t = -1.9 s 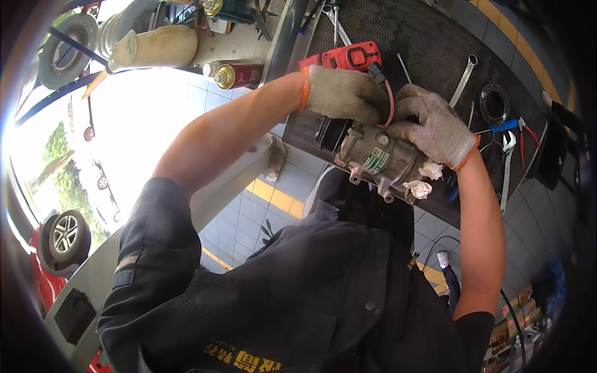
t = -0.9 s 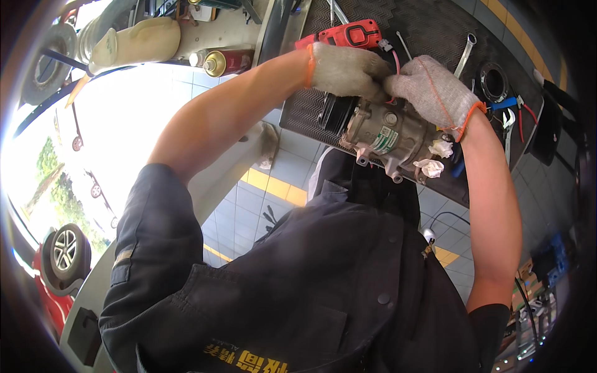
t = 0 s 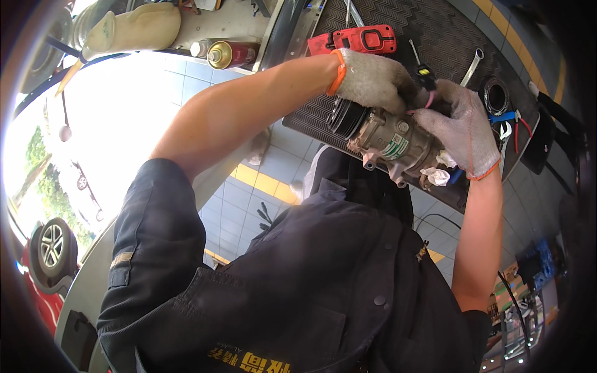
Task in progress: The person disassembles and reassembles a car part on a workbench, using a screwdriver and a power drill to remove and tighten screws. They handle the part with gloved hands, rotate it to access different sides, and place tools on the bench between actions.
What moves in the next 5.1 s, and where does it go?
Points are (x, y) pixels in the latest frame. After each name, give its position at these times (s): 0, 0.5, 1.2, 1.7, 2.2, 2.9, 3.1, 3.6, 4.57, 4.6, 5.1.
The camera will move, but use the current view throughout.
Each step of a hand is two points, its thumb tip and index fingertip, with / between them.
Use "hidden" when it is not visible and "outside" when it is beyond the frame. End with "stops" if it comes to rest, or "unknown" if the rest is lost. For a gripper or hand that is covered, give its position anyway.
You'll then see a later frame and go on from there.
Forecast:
metal AC compressor with black pulley: (392, 142) (389, 141) (391, 141) (403, 144) (392, 134) (404, 127) (407, 129) (404, 112) (390, 139) stops
left hand: (403, 115)/(403, 110) (404, 116)/(402, 109) (397, 112)/(396, 103) (396, 111)/(397, 106) (297, 144)/(299, 135) (354, 110)/(344, 100) (392, 94)/(373, 86) (357, 117)/(350, 96) (330, 280)/(334, 279) (321, 278)/(324, 278) (280, 266)/(284, 268)
right hand: (418, 115)/(418, 104) (410, 122)/(412, 106) (413, 110)/(414, 101) (418, 112)/(414, 101) (413, 109)/(415, 108) (398, 106)/(399, 69) (406, 102)/(401, 70) (392, 87)/(389, 56) (422, 186)/(426, 181) (427, 193)/(431, 189) (401, 248)/(401, 253)

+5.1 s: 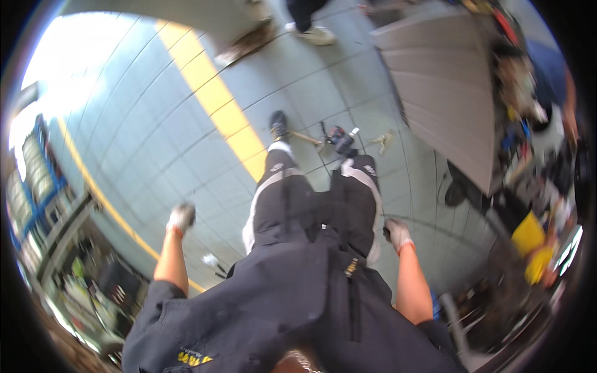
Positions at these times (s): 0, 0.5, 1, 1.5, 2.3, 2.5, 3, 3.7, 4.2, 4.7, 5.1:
black ring-shaped clutch coil: (527, 113) (527, 113) (527, 113) (527, 113) (526, 119) (525, 120) (530, 128) (550, 131) (554, 134) (552, 131) (555, 135)
left hand: (192, 205)/(194, 210) (165, 203)/(163, 195) (200, 178)/(198, 172) (251, 151)/(250, 140) (311, 140)/(299, 141) (312, 111)/(301, 114) (331, 113)/(316, 115) (537, 144)/(527, 138) (533, 147)/(531, 136) stops
right hand: (387, 222)/(383, 228) (333, 239)/(333, 238) (387, 204)/(379, 206) (518, 133)/(513, 130) (521, 119)/(525, 112) (523, 119)/(524, 111) (531, 134)/(527, 118) (550, 144)/(548, 116) (549, 147)/(550, 118) (546, 140)/(544, 112) (550, 146)/(549, 116)

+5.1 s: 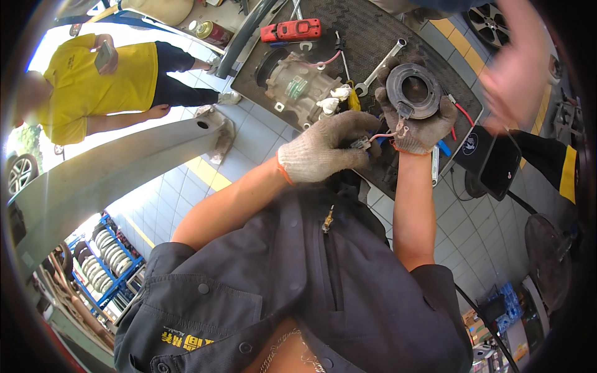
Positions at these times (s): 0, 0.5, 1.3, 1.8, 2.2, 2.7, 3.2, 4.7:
metal AC compressor with black pulley: (298, 87) (298, 87) (298, 87) (298, 87) (298, 87) (298, 87) (298, 88) (277, 81)
black ring-shaped clutch coil: (413, 90) (406, 95) (381, 127) (379, 100) (387, 98) (383, 100) hidden (370, 89)
left hand: (366, 160)/(378, 127) (366, 167)/(378, 151) (362, 162)/(358, 163) (248, 165)/(239, 159) (236, 162)/(231, 157) (267, 88)/(267, 77) (282, 82)/(304, 47) (273, 94)/(303, 52)
right hand: (454, 103)/(415, 58) (445, 104)/(408, 59) (383, 120)/(379, 105) (382, 90)/(385, 80) (395, 93)/(399, 83) (388, 124)/(395, 115) (352, 68)/(355, 76) (366, 156)/(364, 160)

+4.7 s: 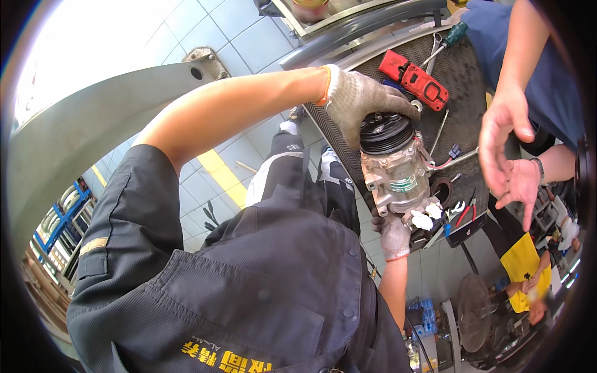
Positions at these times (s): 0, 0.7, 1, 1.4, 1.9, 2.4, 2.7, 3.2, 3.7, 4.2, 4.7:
metal AC compressor with black pulley: (396, 170) (397, 172) (400, 171) (400, 172) (403, 184) (405, 185) stops
yellow-handled screwdriver: (438, 135) (438, 135) (438, 135) (440, 134) (476, 208) (485, 205) (485, 192) (486, 178) (489, 159) (488, 152) (486, 150)
left hand: (358, 145)/(414, 117) (393, 142)/(399, 111) (387, 135)/(389, 103) (387, 152)/(380, 107) (419, 154)/(389, 102) (420, 149)/(395, 103) (418, 143)/(399, 109) (418, 141)/(401, 108) (416, 150)/(402, 111) stops
right hand: (388, 210)/(381, 207) (391, 215)/(389, 217) (432, 196)/(432, 195) (423, 153)/(435, 157) (466, 218)/(472, 191) (494, 244)/(500, 218) (511, 224)/(509, 205) (516, 211)/(512, 192) (526, 181)/(514, 155) (523, 180)/(513, 156) (518, 189)/(511, 160)

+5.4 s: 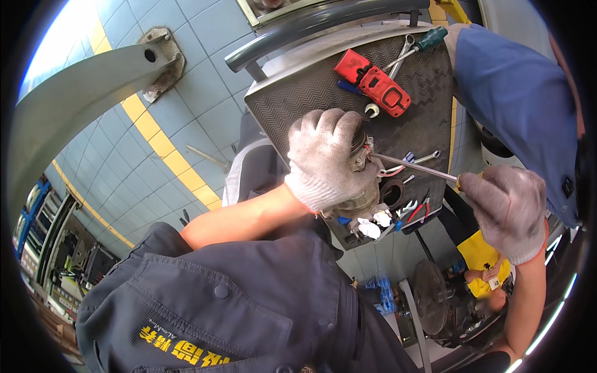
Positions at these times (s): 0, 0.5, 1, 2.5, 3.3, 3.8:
metal AC compressor with black pulley: (358, 188) (357, 189) (355, 192) (346, 176) (343, 174) (344, 167)
yellow-handled screwdriver: (448, 177) (445, 176) (445, 171) (414, 163) stops
left hand: (367, 160)/(359, 116) (364, 159)/(355, 114) (365, 158)/(357, 114) (301, 145)/(360, 111) (325, 156)/(319, 128) (319, 174)/(323, 125)
right hand: (477, 199)/(473, 181) (474, 191)/(466, 176) (477, 191)/(470, 173) (404, 185)/(418, 178) (340, 219)/(360, 206) (344, 236)/(351, 222)

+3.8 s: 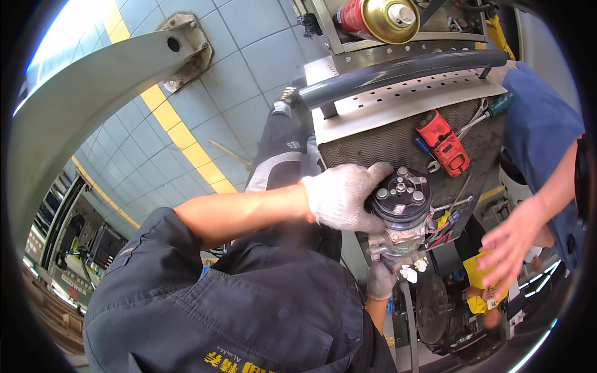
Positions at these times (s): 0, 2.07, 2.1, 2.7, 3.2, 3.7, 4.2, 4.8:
metal AC compressor with black pulley: (400, 220) (403, 231) (403, 230) (394, 205) (400, 226) stops
left hand: (378, 226)/(382, 169) (378, 196)/(358, 162) (388, 192)/(358, 162) (347, 168)/(346, 141) (348, 211)/(339, 192) (363, 202)/(365, 202) (365, 194)/(368, 192) (362, 173)/(350, 143)
right hand: (374, 261)/(382, 248) (363, 224)/(372, 207) (362, 223)/(371, 208) (363, 217)/(378, 200) (358, 238)/(384, 213) (360, 242)/(374, 218) (356, 239)/(370, 217) (363, 235)/(376, 209)

